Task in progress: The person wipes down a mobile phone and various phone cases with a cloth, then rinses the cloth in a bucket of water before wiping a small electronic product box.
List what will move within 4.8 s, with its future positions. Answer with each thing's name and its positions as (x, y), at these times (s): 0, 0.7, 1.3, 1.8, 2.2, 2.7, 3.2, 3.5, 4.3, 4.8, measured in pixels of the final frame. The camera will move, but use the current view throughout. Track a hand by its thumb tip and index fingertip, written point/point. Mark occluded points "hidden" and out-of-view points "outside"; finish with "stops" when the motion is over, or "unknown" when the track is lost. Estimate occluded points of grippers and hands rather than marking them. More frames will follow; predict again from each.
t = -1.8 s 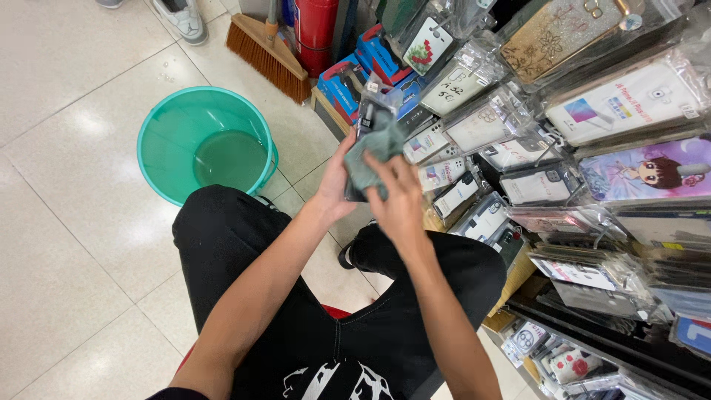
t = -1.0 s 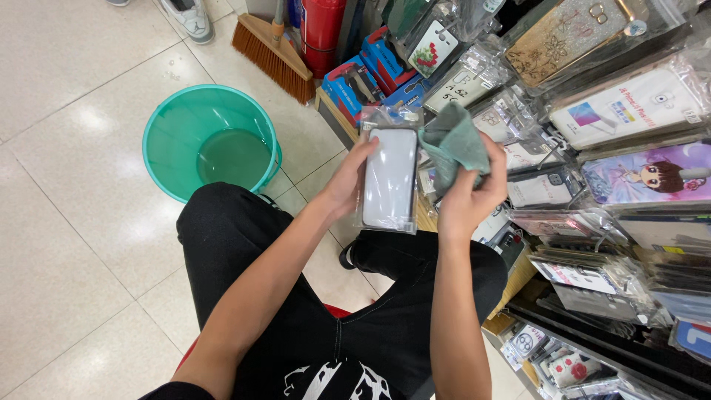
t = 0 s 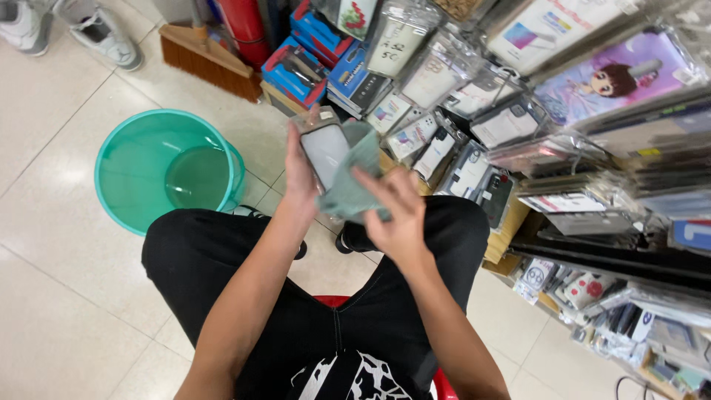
gray-green cleaning cloth: (353, 178) (442, 192) (602, 257) (608, 288) (611, 315) (640, 280) hidden hidden (588, 272) (410, 199)
dark phone case in clear plastic sleeve: (330, 156) (404, 200) (513, 276) (531, 284) (548, 286) (579, 254) (580, 237) (594, 234) (583, 223) (583, 223)
left hand: (295, 120)/(320, 102) (410, 157)/(449, 177) (564, 236)/(572, 273) (611, 248)/(604, 281) (598, 294)/(593, 249) (646, 243)/(634, 241) (634, 224)/(649, 228) (625, 228)/(642, 226) (605, 279)/(624, 250) (398, 191)/(392, 185)
right hand: (372, 196)/(355, 173) (424, 224)/(419, 206) (587, 269)/(599, 249) (612, 300)/(619, 283) (618, 293)/(617, 279) (659, 254)/(643, 255) (648, 237)/(642, 248) (644, 235)/(653, 248) (610, 261)/(602, 245) (401, 200)/(414, 171)

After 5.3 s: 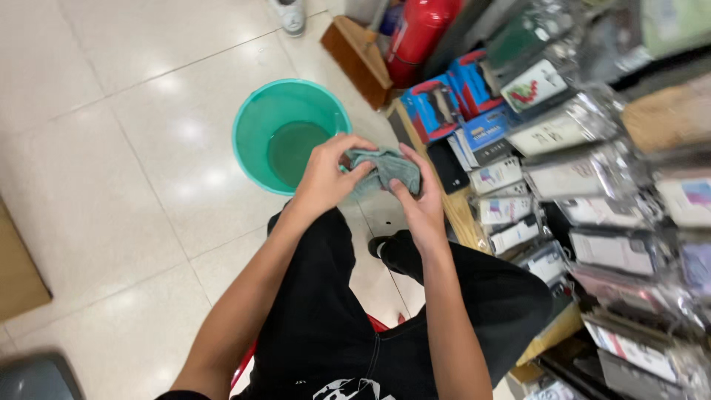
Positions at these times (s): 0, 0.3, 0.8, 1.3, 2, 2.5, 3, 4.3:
gray-green cleaning cloth: (383, 170) (308, 139) (295, 143) (306, 165) (308, 167) (305, 151) (303, 143) (307, 167)
left hand: (372, 164)/(376, 145) (289, 124)/(284, 131) (281, 142)/(281, 142) (294, 150)/(289, 159) (298, 154)/(295, 157) (302, 146)/(297, 150) (296, 141)/(291, 145) (310, 161)/(304, 166)
right hand: (387, 175)/(397, 142) (320, 127)/(326, 128) (304, 144)/(304, 133) (318, 176)/(313, 162) (316, 168)/(311, 163) (314, 140)/(311, 146) (314, 134)/(309, 132) (305, 147)/(312, 154)

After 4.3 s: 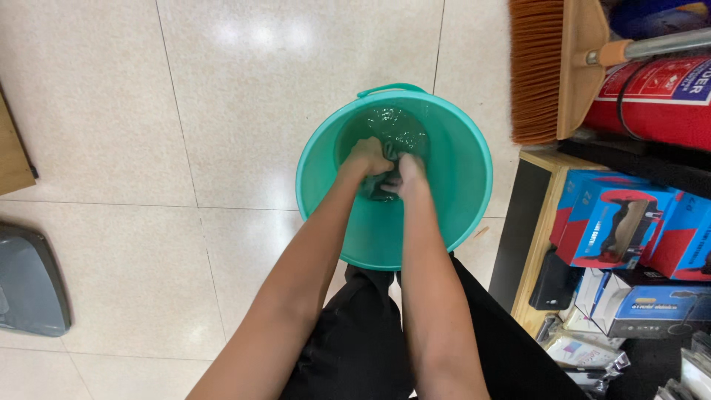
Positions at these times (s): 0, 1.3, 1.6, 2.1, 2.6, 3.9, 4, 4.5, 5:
gray-green cleaning cloth: (387, 172) (405, 176) (395, 188) (406, 185) (406, 179) (512, 361) outside outside outside
left hand: (394, 165)/(382, 161) (400, 185)/(407, 164) (385, 164)/(396, 153) (391, 192)/(387, 189) (394, 166)/(390, 175) (534, 397)/outside outside outside outside
right hand: (398, 152)/(401, 156) (421, 153)/(409, 154) (384, 231)/(420, 152) (421, 184)/(414, 181) (413, 189)/(417, 192) (545, 331)/(565, 300) outside outside outside

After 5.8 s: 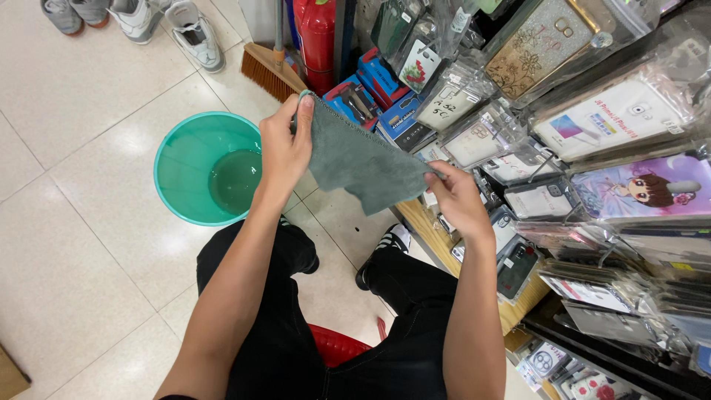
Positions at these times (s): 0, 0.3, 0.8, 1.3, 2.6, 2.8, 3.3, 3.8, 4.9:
gray-green cleaning cloth: (358, 161) (359, 174) (373, 181) (373, 183) (355, 222) (364, 206) (408, 190) stops
left hand: (304, 98)/(306, 128) (311, 133)/(308, 161) (370, 192)/(372, 176) (361, 190)/(361, 160) (366, 199)/(361, 200) (363, 178)/(360, 178) (397, 142)/(384, 153) (400, 145)/(394, 153) (397, 137)/(393, 144)
right hand: (433, 182)/(416, 173) (414, 182)/(408, 174) (381, 183)/(381, 173) (394, 178)/(390, 167) (352, 231)/(357, 209) (370, 203)/(379, 206) (413, 193)/(418, 182) (418, 195)/(420, 182) (421, 195)/(422, 180)

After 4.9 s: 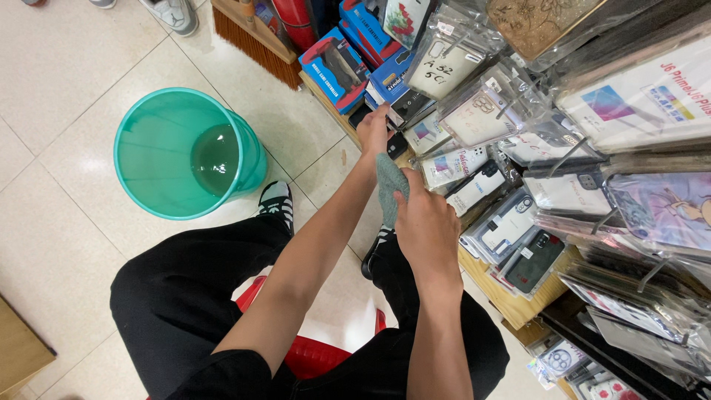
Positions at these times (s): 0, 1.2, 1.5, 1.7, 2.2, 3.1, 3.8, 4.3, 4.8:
gray-green cleaning cloth: (390, 187) (423, 187) (408, 177) (407, 168) (402, 168) (355, 197) (235, 237) (358, 212) (342, 192)
blue and black stand holder box: (401, 86) (322, 127) (310, 165) (312, 153) (298, 164) (308, 210) (295, 210) (292, 214) (294, 217)
left hand: (388, 105)/(387, 114) (292, 135)/(285, 124) (257, 154)/(259, 132) (225, 130)/(257, 131) (211, 149)/(305, 132) (247, 181)/(316, 129) (241, 178)/(300, 168) (220, 179)/(302, 139) (242, 177)/(307, 170)
right hand: (399, 193)/(403, 172) (440, 189)/(446, 170) (419, 170)/(411, 141) (419, 163)/(417, 136) (412, 164)/(405, 139) (342, 222)/(331, 167) (225, 255)/(176, 219) (349, 248)/(333, 199) (337, 231)/(308, 191)

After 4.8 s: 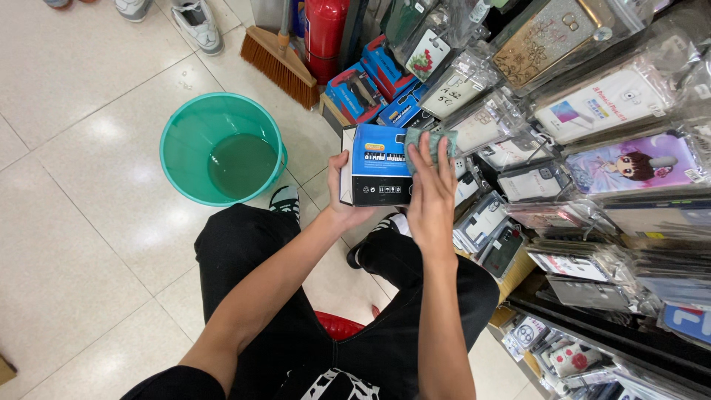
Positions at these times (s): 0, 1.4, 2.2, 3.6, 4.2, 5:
gray-green cleaning cloth: (430, 149) (446, 155) (477, 185) (446, 152) (427, 149) (408, 165)
blue and black stand holder box: (394, 166) (388, 169) (416, 182) (404, 152) (394, 143) (380, 135)
left hand: (345, 145)/(384, 146) (339, 146)/(385, 143) (389, 168)/(388, 156) (380, 144)/(388, 150) (368, 139)/(377, 145) (354, 136)/(364, 146)
right hand: (420, 177)/(408, 148) (441, 175)/(431, 148) (487, 190)/(494, 165) (437, 199)/(452, 168) (420, 194)/(427, 157) (421, 193)/(426, 157)

